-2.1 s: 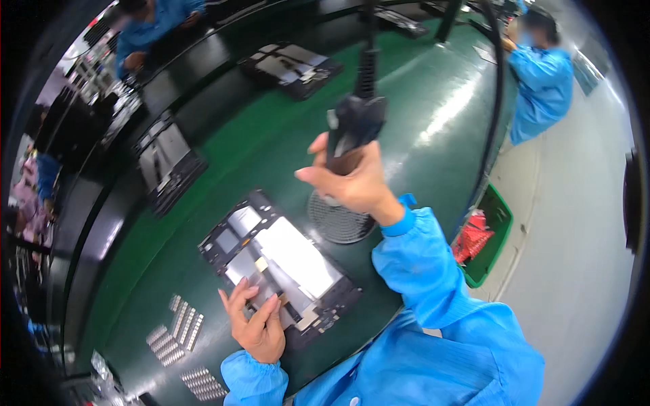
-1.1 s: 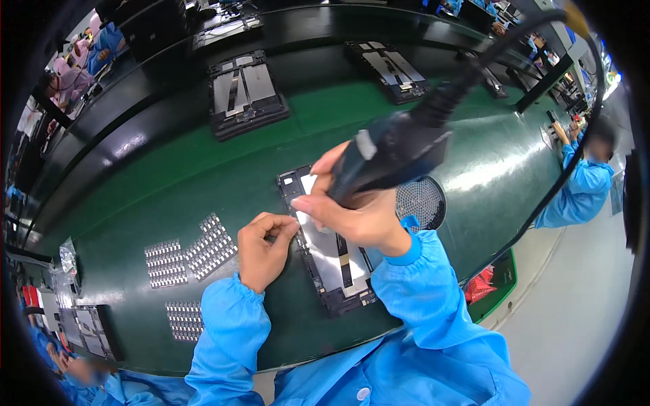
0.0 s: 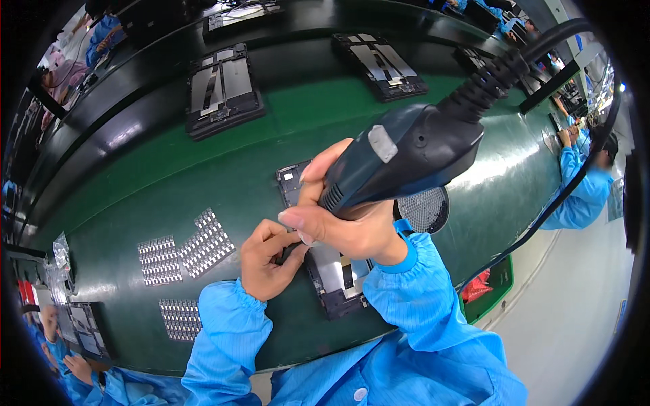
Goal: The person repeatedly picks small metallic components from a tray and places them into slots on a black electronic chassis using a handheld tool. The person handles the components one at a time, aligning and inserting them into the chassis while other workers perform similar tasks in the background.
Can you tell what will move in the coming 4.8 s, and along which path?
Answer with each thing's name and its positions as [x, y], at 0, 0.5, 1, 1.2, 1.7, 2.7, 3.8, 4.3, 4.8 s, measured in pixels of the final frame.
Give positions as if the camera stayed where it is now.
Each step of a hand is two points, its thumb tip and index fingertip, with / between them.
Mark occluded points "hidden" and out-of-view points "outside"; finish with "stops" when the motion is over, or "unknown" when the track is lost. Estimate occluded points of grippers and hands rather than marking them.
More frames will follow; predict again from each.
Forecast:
black electric screwdriver: [391, 162] [387, 168] [355, 143] [338, 148] [337, 155] [483, 162] [477, 150] [516, 149] [454, 150]
left hand: [301, 248]/[300, 237] [303, 247]/[299, 242] [288, 226]/[283, 222] [292, 225]/[286, 224] [292, 224]/[290, 221] [206, 238]/[191, 223] [271, 243]/[270, 237] [343, 249]/[341, 239] [356, 244]/[353, 236]
right hand: [287, 215]/[310, 168] [285, 220]/[305, 175] [270, 206]/[285, 166] [260, 208]/[273, 176] [261, 212]/[270, 175] [390, 192]/[416, 133] [437, 157]/[448, 148] [447, 161]/[469, 132] [391, 184]/[405, 160]

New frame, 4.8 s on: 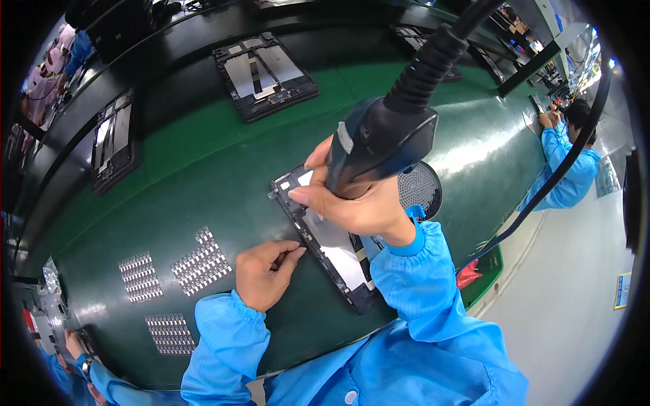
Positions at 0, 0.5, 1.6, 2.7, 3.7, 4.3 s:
black electric screwdriver: [374, 147] [391, 156] [369, 197] [381, 205] [390, 179] [512, 148]
black tablet chassis: [337, 233] [337, 233] [337, 233] [311, 69] [241, 76] [241, 76]
black tablet chassis: [264, 76] [264, 76] [264, 76] [264, 76] [181, 79] [384, 214]
left hand: [299, 253]/[294, 245] [278, 241]/[278, 237] [271, 244]/[284, 234] [299, 120]/[297, 94] [138, 109]/[140, 75] [337, 305]/[342, 267]
right hand: [298, 197]/[314, 168] [294, 208]/[313, 166] [275, 227]/[288, 196] [352, 239]/[361, 212] [383, 218]/[392, 191] [475, 145]/[484, 145]

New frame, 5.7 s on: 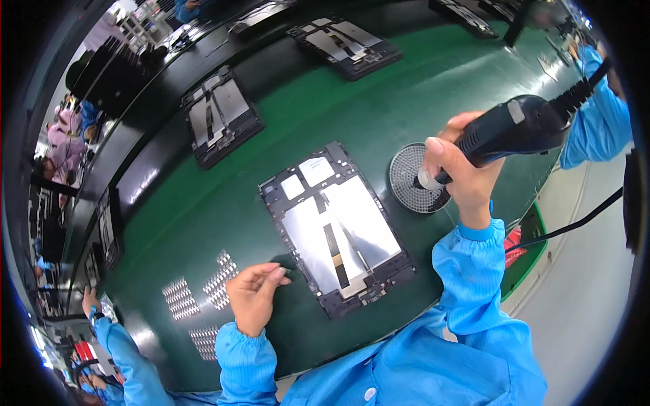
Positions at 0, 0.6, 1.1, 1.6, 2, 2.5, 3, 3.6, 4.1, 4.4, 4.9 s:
black electric screwdriver: [498, 137] [459, 161] [328, 164] [336, 160] [339, 147] [396, 120] [530, 94] [493, 93] [489, 95] [535, 104] [386, 89]
left hand: [278, 270]/[277, 265] [288, 229]/[287, 224] [296, 228]/[297, 223] [303, 225]/[302, 215] [313, 209]/[314, 205] [328, 210]/[322, 203] [265, 255]/[253, 243] [281, 240]/[275, 243] [329, 242]/[324, 246] [339, 239]/[339, 238] [359, 228]/[355, 220]
right hand: [428, 142]/[448, 121] [342, 206]/[369, 162] [255, 228]/[260, 196] [261, 222]/[268, 187] [273, 218]/[278, 183] [322, 186]/[327, 136] [479, 107]/[492, 92] [456, 110]/[463, 102] [453, 112]/[461, 104] [459, 124]/[478, 95] [319, 155]/[328, 119]

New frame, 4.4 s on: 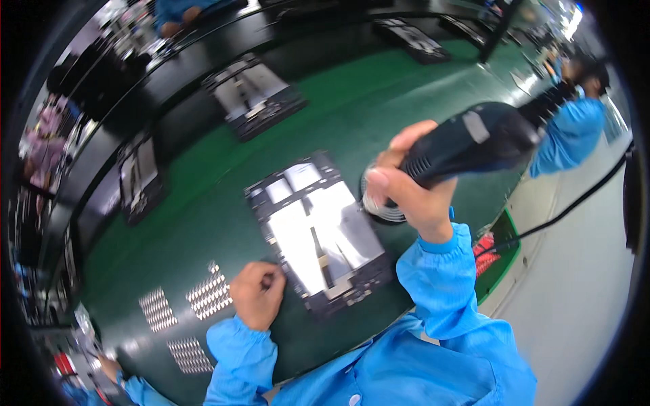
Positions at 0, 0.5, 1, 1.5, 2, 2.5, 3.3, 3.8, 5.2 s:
black electric screwdriver: [462, 147] [291, 146] [288, 146] [286, 160] [447, 156] [402, 194] [284, 242] [295, 220] [445, 113]
black tablet chassis: [319, 233] [319, 233] [319, 233] [319, 233] [319, 233] [318, 166] [91, 215] stops
black tablet chassis: [254, 95] [254, 95] [254, 95] [254, 95] [254, 95] [254, 95] [204, 117] [186, 124] [347, 205]
left hand: [275, 272]/[274, 271] [291, 262]/[287, 255] [292, 262]/[289, 255] [272, 257]/[277, 251] [323, 299]/[314, 279] [290, 246]/[291, 213] [196, 167]/[194, 139] [148, 161]/[147, 140] [371, 265]/[376, 252]
right hand: [368, 177]/[391, 144] [235, 209]/[240, 177] [234, 204]/[243, 173] [231, 213]/[235, 186] [352, 187]/[377, 146] [326, 242]/[338, 203] [300, 266]/[300, 239] [298, 259]/[308, 224] [402, 128]/[417, 123]

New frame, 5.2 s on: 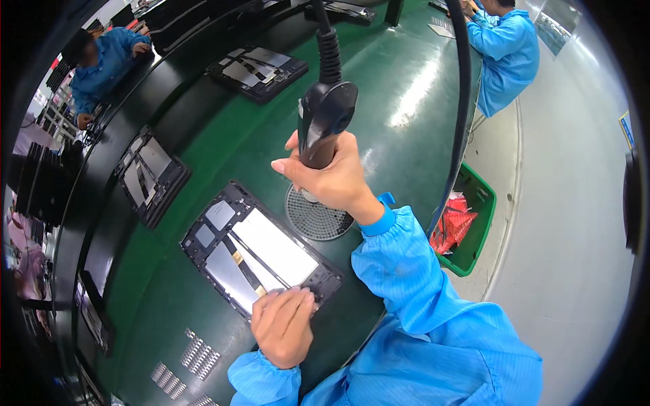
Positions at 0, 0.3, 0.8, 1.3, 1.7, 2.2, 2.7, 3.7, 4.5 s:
black electric screwdriver: [324, 124] [324, 125] [326, 121] [325, 121] [363, 126] [250, 197] [193, 198] [213, 184] [390, 75]
left hand: [309, 304]/[305, 294] [255, 316]/[252, 313] [230, 322]/[225, 320] [228, 319]/[223, 318] [222, 305]/[220, 302] [219, 266]/[217, 265] [227, 263]/[227, 263] [235, 243]/[236, 239] [221, 307]/[201, 298]
right hand: [279, 166]/[294, 151] [279, 166]/[295, 153] [279, 164]/[294, 152] [281, 161]/[296, 149] [289, 164]/[304, 136] [195, 261]/[194, 222] [167, 267]/[160, 242] [185, 252]/[182, 227] [336, 124]/[338, 89]

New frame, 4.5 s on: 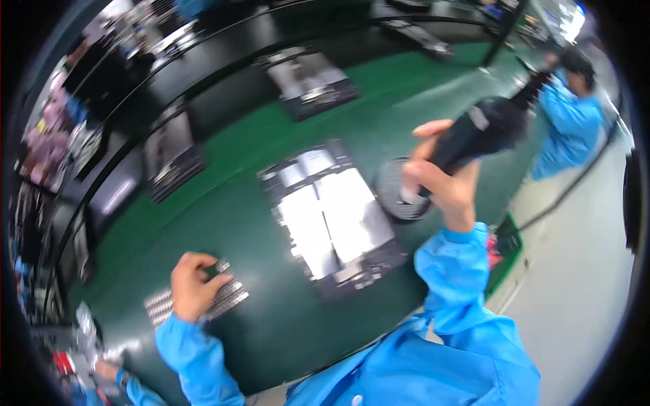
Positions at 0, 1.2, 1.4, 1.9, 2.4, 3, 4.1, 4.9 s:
black electric screwdriver: [469, 140] [447, 125] [463, 129] [387, 126] [388, 124] [291, 123] [333, 130] [311, 230]
black tablet chassis: [331, 219] [331, 219] [331, 219] [331, 219] [331, 219] [331, 219] [323, 219] [338, 82]
left hand: [226, 279]/[211, 264] [264, 270]/[263, 265] [285, 272]/[284, 268] [292, 266]/[289, 259] [287, 267]/[284, 260] [274, 263]/[278, 255] [352, 296]/[346, 274] [314, 132]/[311, 113]
right hand: [403, 166]/[417, 131] [406, 144]/[418, 137] [412, 142]/[426, 133] [314, 170]/[330, 142] [319, 162]/[335, 138] [241, 184]/[252, 157] [255, 183]/[264, 151] [296, 274]/[299, 248]

